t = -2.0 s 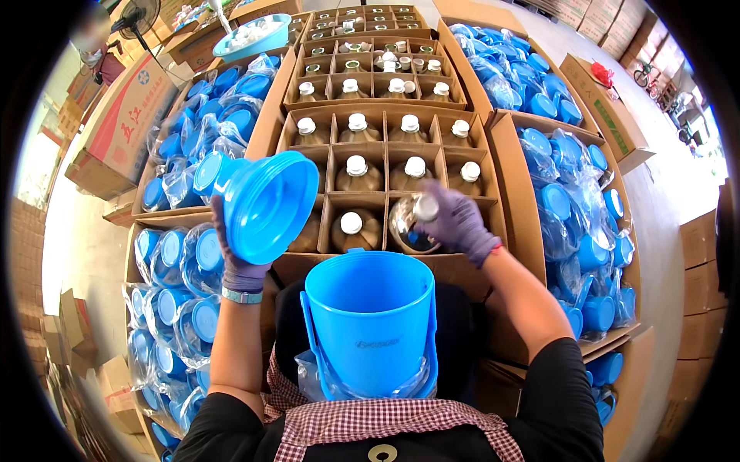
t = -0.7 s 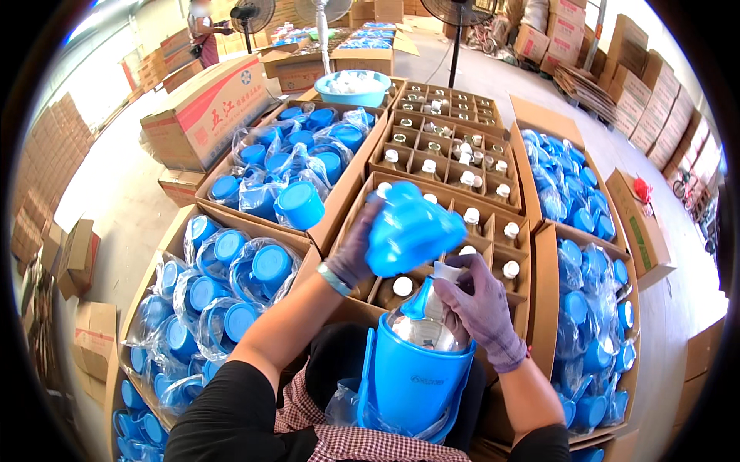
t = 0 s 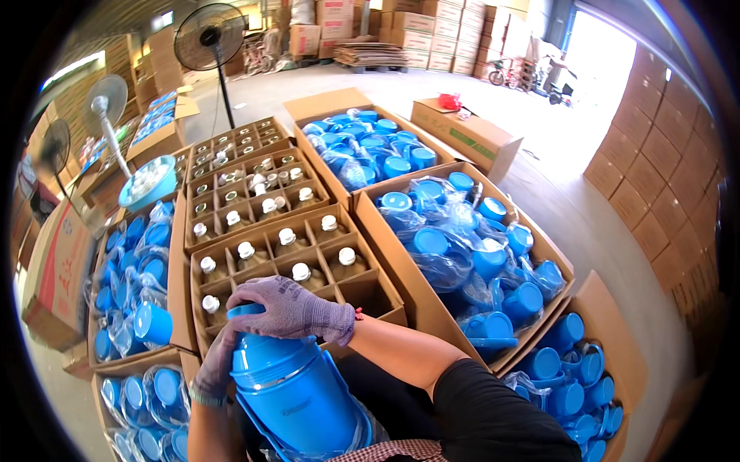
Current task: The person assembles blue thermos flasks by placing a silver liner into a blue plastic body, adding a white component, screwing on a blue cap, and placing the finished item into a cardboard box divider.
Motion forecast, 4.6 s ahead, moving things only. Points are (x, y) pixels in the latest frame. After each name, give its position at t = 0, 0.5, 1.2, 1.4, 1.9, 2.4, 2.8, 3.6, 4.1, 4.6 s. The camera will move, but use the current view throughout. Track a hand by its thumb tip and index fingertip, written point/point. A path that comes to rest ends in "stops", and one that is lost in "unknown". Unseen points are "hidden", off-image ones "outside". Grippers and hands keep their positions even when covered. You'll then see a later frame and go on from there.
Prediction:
blue thermos body in plastic wrap: (298, 407) (312, 411) (308, 422) (327, 415) (314, 414) (333, 406) outside outside outside outside
blue thermos shoulder with spout: (268, 343) (276, 352) (267, 351) (294, 347) (280, 344) (269, 363) outside outside outside outside
left hand: (237, 321)/(256, 315) (243, 358)/(243, 331) (215, 369)/(234, 374) (270, 390)/(264, 383) (245, 367)/(251, 357) (280, 333)/(308, 328) (222, 348)/(282, 331) outside/(289, 437) outside/(299, 457) outside/(249, 453)
right hand: (237, 326)/(237, 306) (266, 335)/(249, 314) (317, 372)/(302, 360) (343, 334)/(346, 342) (326, 368)/(320, 348) (257, 339)/(219, 319) outside/(223, 457) outside/(312, 412) outside/(313, 415) outside

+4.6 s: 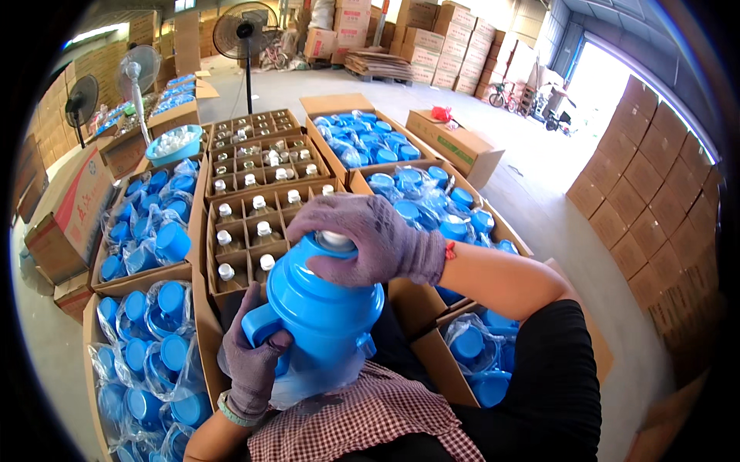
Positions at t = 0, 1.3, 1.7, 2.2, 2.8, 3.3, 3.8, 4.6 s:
blue thermos body in plastic wrap: (318, 349) (305, 318) (266, 255) (304, 263) (275, 281) (267, 309) (359, 248) (440, 238)
blue thermos shoulder with spout: (327, 281) (314, 250) (142, 216) (176, 235) (162, 237) (224, 226) (435, 321) (474, 232)
left hand: (291, 337)/(254, 285) (271, 316)/(262, 274) (172, 302)/(186, 273) (205, 298)/(217, 288) (195, 318)/(209, 292) (183, 323)/(199, 298) (399, 313)/(422, 298) (468, 258)/(464, 267)
right hand: (314, 264)/(300, 236) (293, 241)/(296, 166) (365, 291)/(366, 285) (389, 269)/(377, 248) (348, 290)/(334, 274) (334, 318)/(326, 291) (464, 320)/(445, 301) (486, 235)/(488, 208)

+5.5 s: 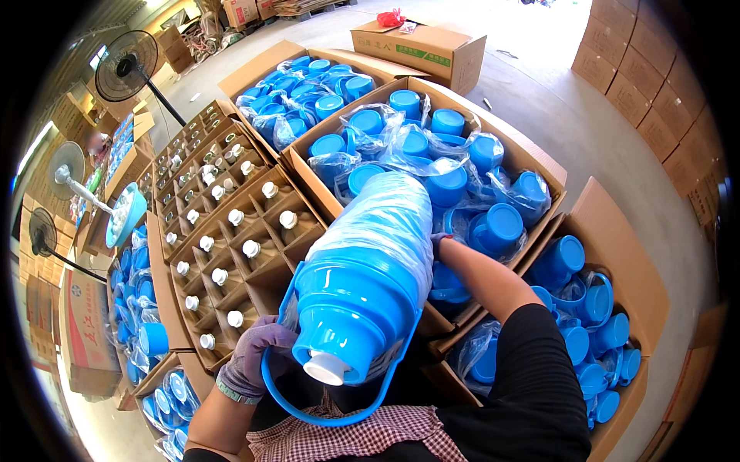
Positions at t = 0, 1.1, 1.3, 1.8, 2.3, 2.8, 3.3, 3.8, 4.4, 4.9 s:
blue thermos body in plastic wrap: (376, 248) (418, 226) (390, 206) (412, 231) (399, 244) stops
blue thermos shoulder with spout: (345, 323) (392, 188) (344, 181) (400, 212) (395, 233) (395, 233) (395, 233) (395, 233) hidden hidden
blue cup cap: (498, 226) (498, 226) (498, 226) (498, 226) (504, 228) (402, 208) (397, 220) stops
blue thermos body in plastic wrap: hidden hidden hidden hidden (487, 246) (487, 246) (480, 245) (472, 244) outside (282, 418)
blue thermos shoulder with spout: hidden hidden hidden hidden hidden (483, 231) (497, 227) (524, 203) (397, 279) (268, 342)
left hand: (290, 341)/(303, 336) (385, 227)/(411, 224) (355, 213)/(381, 200) (428, 242)/(457, 254) (340, 304)/(343, 287) (333, 305)/(337, 289) (328, 302)/(331, 290) (325, 297)/(330, 286) (180, 402)/(154, 380) (273, 369)/(290, 363)
right hand: (397, 256)/(387, 244) (424, 224)/(410, 215) (440, 227)/(424, 217) (434, 210)/(422, 197) (502, 212)/(518, 192) (407, 224)/(409, 184) (448, 240)/(473, 223) (523, 199)/(512, 197) unknown

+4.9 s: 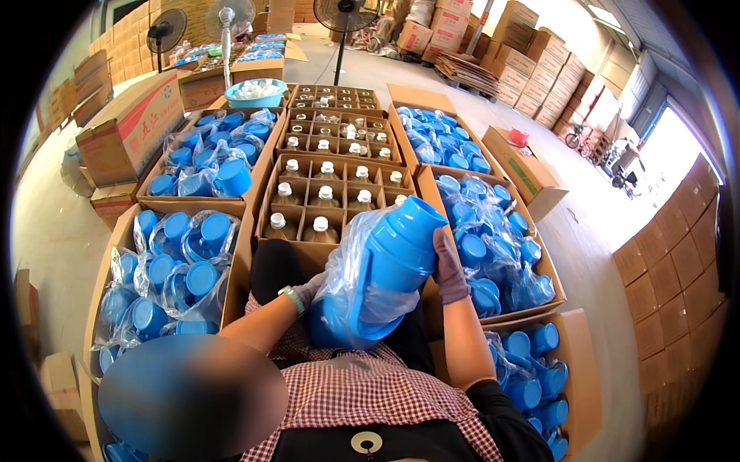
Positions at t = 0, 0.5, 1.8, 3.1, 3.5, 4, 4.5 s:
blue thermos body in plastic wrap: (364, 289) (360, 291) (356, 229) (358, 241) stops
blue thermos shoulder with spout: (408, 234) (395, 228) (356, 195) (357, 199) (356, 196) (352, 201) (257, 173)
left hand: (342, 270)/(359, 276) (390, 215)/(396, 206) (321, 213)/(331, 207) (314, 198)/(338, 200) (338, 152)/(343, 157) (297, 186)/(304, 193) (253, 175)/(255, 163)
right hand: (438, 227)/(420, 218) (420, 254)/(384, 250) (404, 211)/(394, 194) (396, 211)/(384, 210) (384, 166)/(374, 161) (390, 204)/(373, 195) (315, 232)/(312, 223)

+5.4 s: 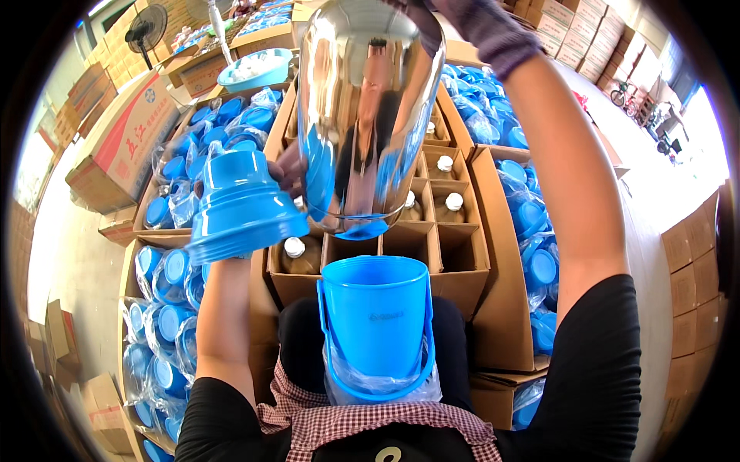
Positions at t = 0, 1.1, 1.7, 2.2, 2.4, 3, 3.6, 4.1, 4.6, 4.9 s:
blue thermos body in plastic wrap: (377, 323) (377, 323) (377, 323) (377, 323) (377, 323) (365, 431) outside (357, 438) (364, 438) (369, 426)
blue thermos shoulder with spout: (243, 208) (379, 223) (377, 245) (386, 251) (377, 246) (342, 436) outside (416, 411) (415, 432) (447, 379)
silver liner with white stopper: (368, 115) (381, 271) hidden hidden hidden hidden hidden hidden hidden hidden
left hand: (236, 177)/(272, 163) (357, 183)/(393, 194) (354, 222)/(388, 208) (391, 241)/(368, 217) (369, 233)/(369, 224) (311, 234)/(379, 234) outside/(355, 377) (379, 443)/(331, 363) outside/(356, 388) (412, 451)/(381, 384)
right hand: outside (433, 180)/(423, 177) (372, 213)/(377, 180) (408, 231)/(387, 194) (397, 225)/(391, 179) (352, 448)/(292, 415) outside (387, 422)/(413, 329) (404, 452)/(411, 388) (440, 372)/(487, 259)

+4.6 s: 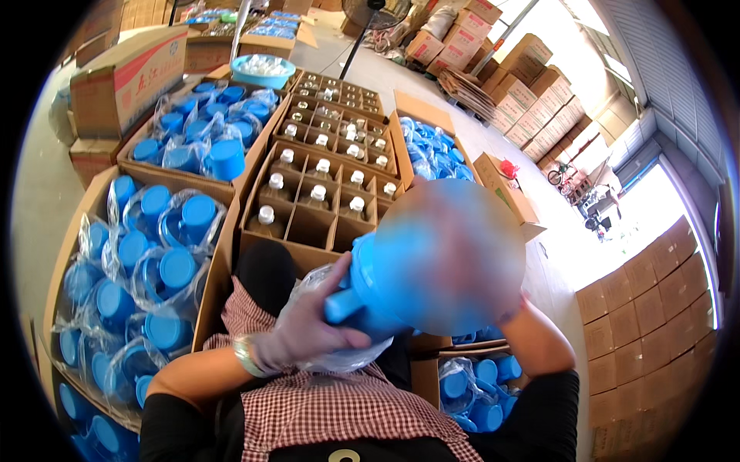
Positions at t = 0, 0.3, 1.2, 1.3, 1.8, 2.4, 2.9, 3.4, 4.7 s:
blue thermos body in plastic wrap: (353, 310) (354, 304) (337, 319) (351, 313) (343, 317) (381, 331) (381, 256) (376, 264) (351, 298)
blue thermos shoulder with spout: (402, 271) (409, 268) (395, 280) (404, 265) (411, 279) (429, 290) (269, 118) (286, 133) (323, 177)
left hand: (367, 341)/(355, 258) (385, 332)/(372, 257) (352, 298)/(351, 235) (378, 299)/(344, 236) (302, 297)/(304, 283) (303, 281)/(306, 256) (231, 221)/(259, 204) (258, 237)/(290, 218) (237, 243)/(263, 232)
right hand: (404, 268)/(420, 192) (413, 236)/(436, 181) (408, 283)/(400, 249) (416, 255)/(414, 230) (423, 264)/(428, 213) (411, 286)/(445, 196) (426, 311)/(448, 295) (417, 297)/(406, 281) (396, 304)/(392, 277)

